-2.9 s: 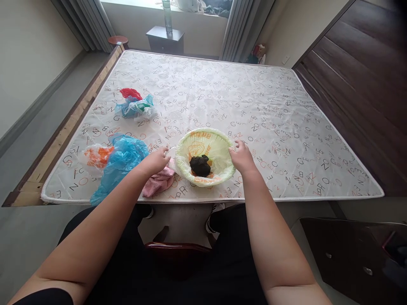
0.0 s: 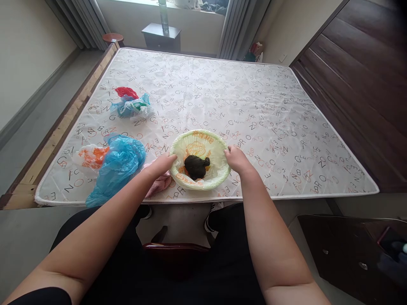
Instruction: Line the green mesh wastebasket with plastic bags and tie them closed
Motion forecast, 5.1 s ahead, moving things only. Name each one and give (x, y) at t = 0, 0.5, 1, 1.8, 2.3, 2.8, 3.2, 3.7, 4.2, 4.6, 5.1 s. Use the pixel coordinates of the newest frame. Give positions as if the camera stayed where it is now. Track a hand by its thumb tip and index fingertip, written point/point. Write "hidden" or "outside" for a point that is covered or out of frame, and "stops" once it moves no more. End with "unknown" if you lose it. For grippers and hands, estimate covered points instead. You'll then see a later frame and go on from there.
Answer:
green mesh wastebasket: (200, 162) (199, 162) (196, 167) (203, 171) (199, 182) (196, 180) (199, 171) (201, 169) (200, 163) (202, 169) (200, 157)
white plastic bag with orange print: (200, 159) (199, 160) (196, 165) (203, 170) (198, 183) (196, 179) (197, 170) (200, 167) (198, 156) (199, 165) (196, 152)
dark balled-up cloth: (196, 166) (196, 166) (196, 169) (197, 172) (195, 177) (194, 175) (195, 172) (197, 172) (196, 166) (197, 171) (196, 165)
left hand: (177, 158)/(177, 159) (172, 144)/(176, 151) (175, 149)/(175, 152) (176, 145)/(173, 151) (178, 158)/(173, 160) unknown
right hand: (224, 150)/(223, 152) (226, 143)/(224, 149) (224, 149)/(224, 153) (226, 151)/(227, 146) (217, 150)/(217, 160) (217, 148)/(220, 149) (222, 148)/(223, 147) (227, 159)/(231, 156) (231, 144)/(234, 145) (229, 161)/(229, 156) (224, 161)/(224, 158)

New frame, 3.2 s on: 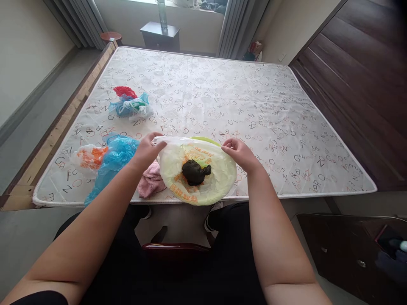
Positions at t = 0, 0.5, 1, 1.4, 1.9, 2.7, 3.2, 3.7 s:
green mesh wastebasket: (199, 171) (201, 169) (200, 162) (202, 169) (200, 157) stops
white plastic bag with orange print: (197, 170) (200, 167) (197, 156) (199, 165) (196, 152) (196, 138) (194, 141) (192, 139)
dark balled-up cloth: (195, 172) (196, 172) (195, 166) (197, 171) (196, 164) (196, 147) stops
left hand: (168, 144)/(164, 138) (173, 160)/(174, 156) (165, 144)/(162, 140) (167, 171)/(167, 168) (169, 155)/(166, 152) (181, 153)/(175, 150) (179, 154)/(173, 155) (181, 154)/(177, 164)
right hand: (221, 148)/(223, 147) (227, 159)/(231, 156) (231, 144)/(234, 145) (229, 161)/(228, 156) (224, 161)/(224, 158) (221, 147)/(225, 146) (219, 146)/(218, 151) (219, 147)/(221, 142)

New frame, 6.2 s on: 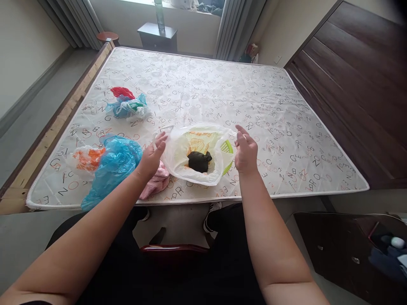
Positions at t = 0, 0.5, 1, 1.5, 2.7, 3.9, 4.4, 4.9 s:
white plastic bag with orange print: (198, 154) (194, 148) (194, 161) (200, 182) (196, 169) (186, 165) (190, 168) (191, 169)
right hand: (241, 132)/(241, 141) (265, 131)/(260, 127) (212, 140)/(211, 131) (185, 166)/(184, 161) (195, 151)/(193, 153) (193, 160)/(194, 160) (191, 155)/(190, 159) (193, 155)/(190, 152)

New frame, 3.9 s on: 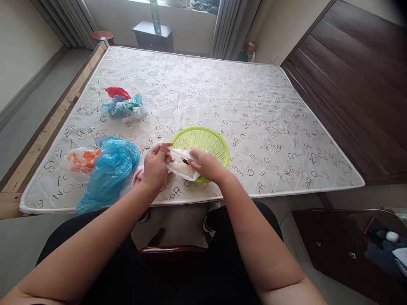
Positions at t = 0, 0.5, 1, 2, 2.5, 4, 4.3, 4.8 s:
white plastic bag with orange print: (183, 165) (187, 168) (188, 170) (197, 171) (198, 170) (194, 175) (195, 175) (200, 157)
left hand: (169, 142)/(172, 145) (191, 157)/(187, 167) (185, 153)/(187, 159) (193, 159)/(192, 159) (196, 161)/(191, 163) (189, 167)/(192, 169) (191, 168)/(195, 168) (184, 162)/(193, 157)
right hand: (190, 161)/(191, 160) (188, 156)/(187, 159) (189, 155)/(186, 152) (196, 152)/(198, 152) (201, 145)/(203, 144) (193, 157)/(188, 155) (189, 156)/(186, 154) (211, 139)/(217, 140)

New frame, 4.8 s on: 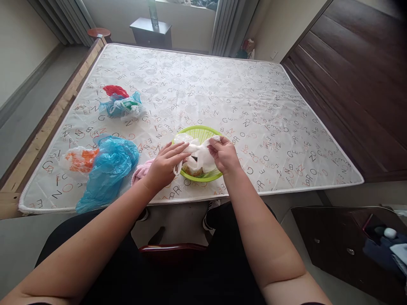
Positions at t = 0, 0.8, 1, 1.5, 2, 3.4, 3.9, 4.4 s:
white plastic bag with orange print: (199, 156) (195, 154) (193, 155) (187, 159) (189, 159) (136, 117) (158, 140) (155, 135)
left hand: (183, 161)/(192, 156) (165, 168)/(160, 172) (170, 160)/(161, 167) (172, 156)/(167, 164) (173, 156)/(169, 161) (138, 131)/(132, 124) (164, 148)/(163, 148) (161, 158)/(159, 156)
right hand: (210, 137)/(216, 138) (232, 134)/(236, 135) (223, 133)/(226, 128) (200, 160)/(199, 155) (205, 157)/(201, 156) (219, 135)/(216, 128) (203, 145)/(199, 143) (202, 145)/(198, 145)

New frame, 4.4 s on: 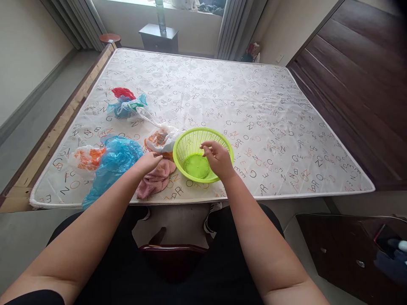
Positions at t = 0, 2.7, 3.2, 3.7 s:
green mesh wastebasket: (202, 155) (214, 167) (205, 160) (216, 172)
pink cloth: (156, 178) hidden (191, 161) (196, 168)
left hand: (164, 158)/(162, 157) (195, 180)/(183, 154) (192, 173)/(176, 152) (199, 186)/(194, 162)

